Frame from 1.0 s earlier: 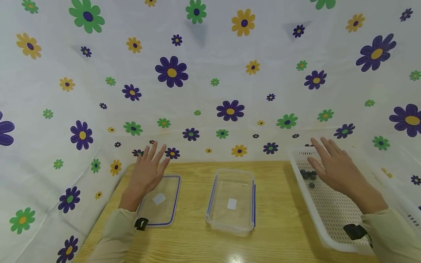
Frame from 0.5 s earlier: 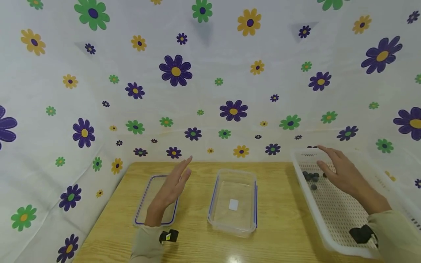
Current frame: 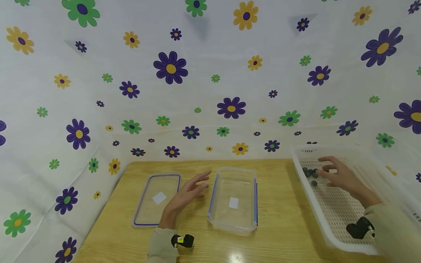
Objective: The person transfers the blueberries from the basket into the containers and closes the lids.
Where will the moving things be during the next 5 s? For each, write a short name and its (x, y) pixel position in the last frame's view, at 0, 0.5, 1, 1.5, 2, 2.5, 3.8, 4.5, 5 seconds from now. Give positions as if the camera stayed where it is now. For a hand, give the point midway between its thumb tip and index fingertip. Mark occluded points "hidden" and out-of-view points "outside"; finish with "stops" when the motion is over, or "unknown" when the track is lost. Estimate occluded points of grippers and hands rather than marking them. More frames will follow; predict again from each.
clear plastic container with blue clips: (234, 201) (234, 201) (234, 201) (223, 193) (224, 193) stops
blueberry: (314, 183) (314, 183) (312, 174) (309, 164) (293, 155) (269, 162) (226, 184) (218, 189) (218, 189)
left hand: (209, 177) (217, 188) (216, 188) (207, 183) (206, 184) (208, 183) stops
right hand: (315, 164) (310, 177) (309, 181) (306, 164) (292, 155) (269, 163) (226, 186) (228, 183) (250, 163)

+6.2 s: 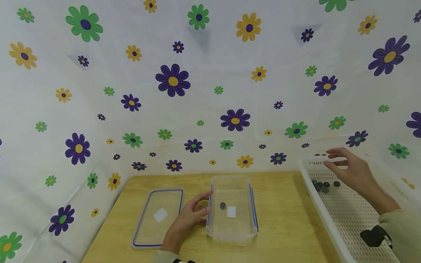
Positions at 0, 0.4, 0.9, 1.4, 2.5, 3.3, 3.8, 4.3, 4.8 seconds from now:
blueberry: (337, 183) (337, 183) (337, 183) (336, 184) (324, 156) (295, 170) (273, 175) (250, 187) (241, 197)
right hand: (323, 156) (332, 168) (335, 179) (335, 182) (322, 155) (294, 169) (275, 174) (252, 186) (241, 196)

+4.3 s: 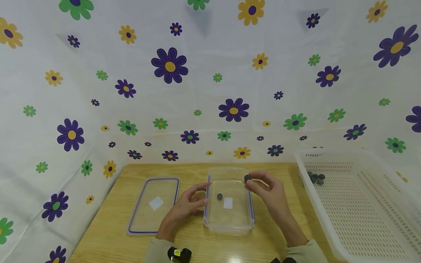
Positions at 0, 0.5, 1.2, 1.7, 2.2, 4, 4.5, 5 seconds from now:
blueberry: (247, 178) (237, 188) (214, 213) stops
right hand: (248, 178) (237, 187) (237, 188) (240, 181) (267, 163) (322, 166) unknown

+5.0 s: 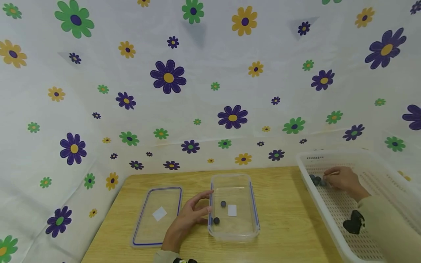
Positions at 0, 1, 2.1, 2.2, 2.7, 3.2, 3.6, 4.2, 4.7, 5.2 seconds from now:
blueberry: hidden (328, 157) (281, 168) (276, 170) (254, 178) (242, 187) (238, 193) (217, 229) stops

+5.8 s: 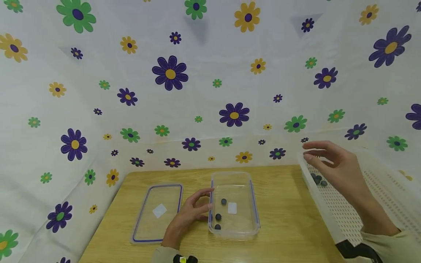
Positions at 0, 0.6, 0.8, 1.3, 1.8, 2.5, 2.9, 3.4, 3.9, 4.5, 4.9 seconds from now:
blueberry: (324, 183) (324, 183) (324, 183) (324, 183) (323, 183) (324, 176) (326, 162) (321, 156) (301, 166) (279, 170) (260, 176)
right hand: (302, 151) (323, 156) (323, 161) (324, 176) (321, 180) (321, 174) (323, 161) (318, 158) (299, 165) (279, 169) (261, 176)

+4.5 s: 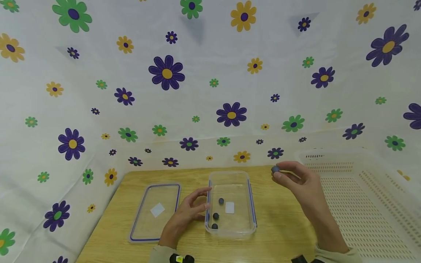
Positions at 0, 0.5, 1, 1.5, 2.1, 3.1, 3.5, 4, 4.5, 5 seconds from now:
blueberry: (275, 169) (256, 176) (242, 185) (236, 192) (225, 203) stops
right hand: (275, 169) (257, 175) (244, 184) (237, 190) (237, 191) (274, 155) (296, 147) (310, 152) (313, 164) (314, 171)

